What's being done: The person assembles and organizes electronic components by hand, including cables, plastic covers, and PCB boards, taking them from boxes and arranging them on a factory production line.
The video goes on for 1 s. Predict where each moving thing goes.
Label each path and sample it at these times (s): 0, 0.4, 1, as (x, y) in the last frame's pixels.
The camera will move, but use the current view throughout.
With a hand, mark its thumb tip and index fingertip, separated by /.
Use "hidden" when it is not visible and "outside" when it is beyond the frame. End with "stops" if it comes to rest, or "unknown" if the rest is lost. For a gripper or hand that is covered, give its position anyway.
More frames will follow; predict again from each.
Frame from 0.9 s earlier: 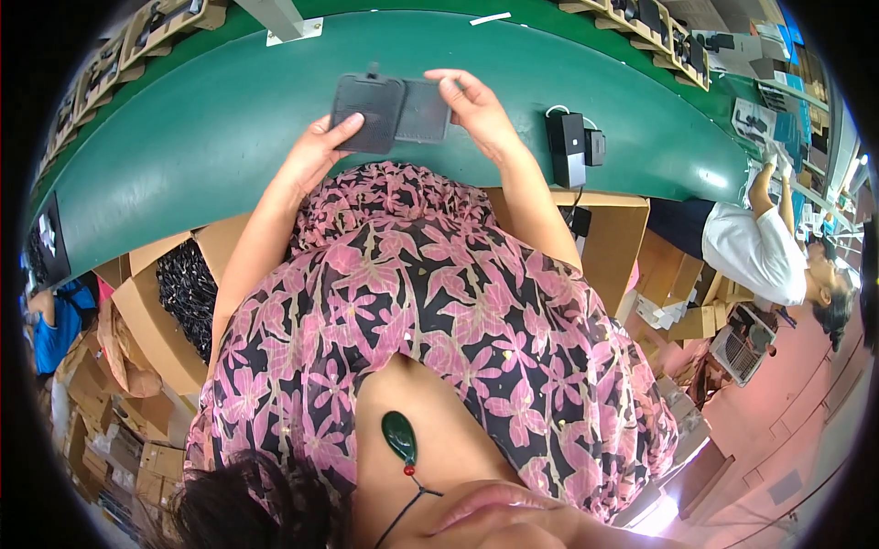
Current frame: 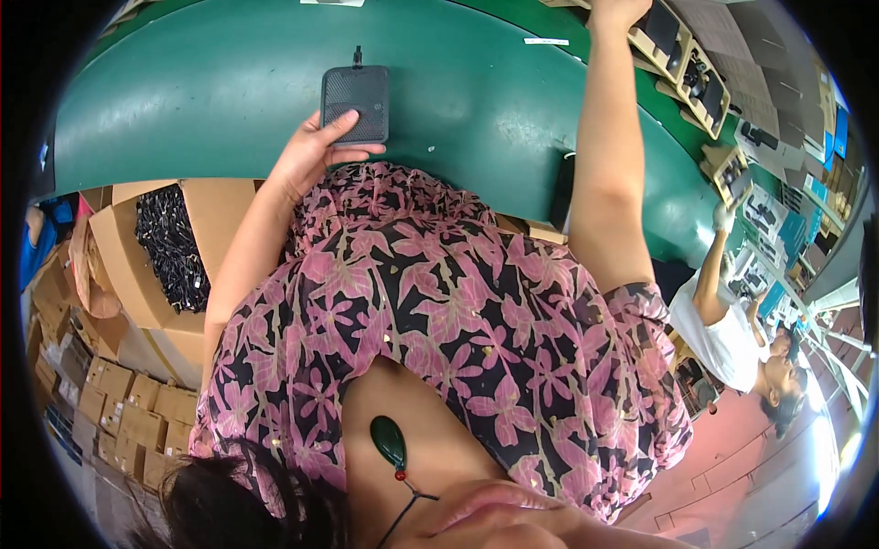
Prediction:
black rounded device with short connector: (354, 104) (367, 109) (426, 70)
left hand: (353, 109)/(361, 109) (370, 127)/(372, 124) (350, 86)/(385, 111)
right hand: outside outside (420, 69)/(407, 48)

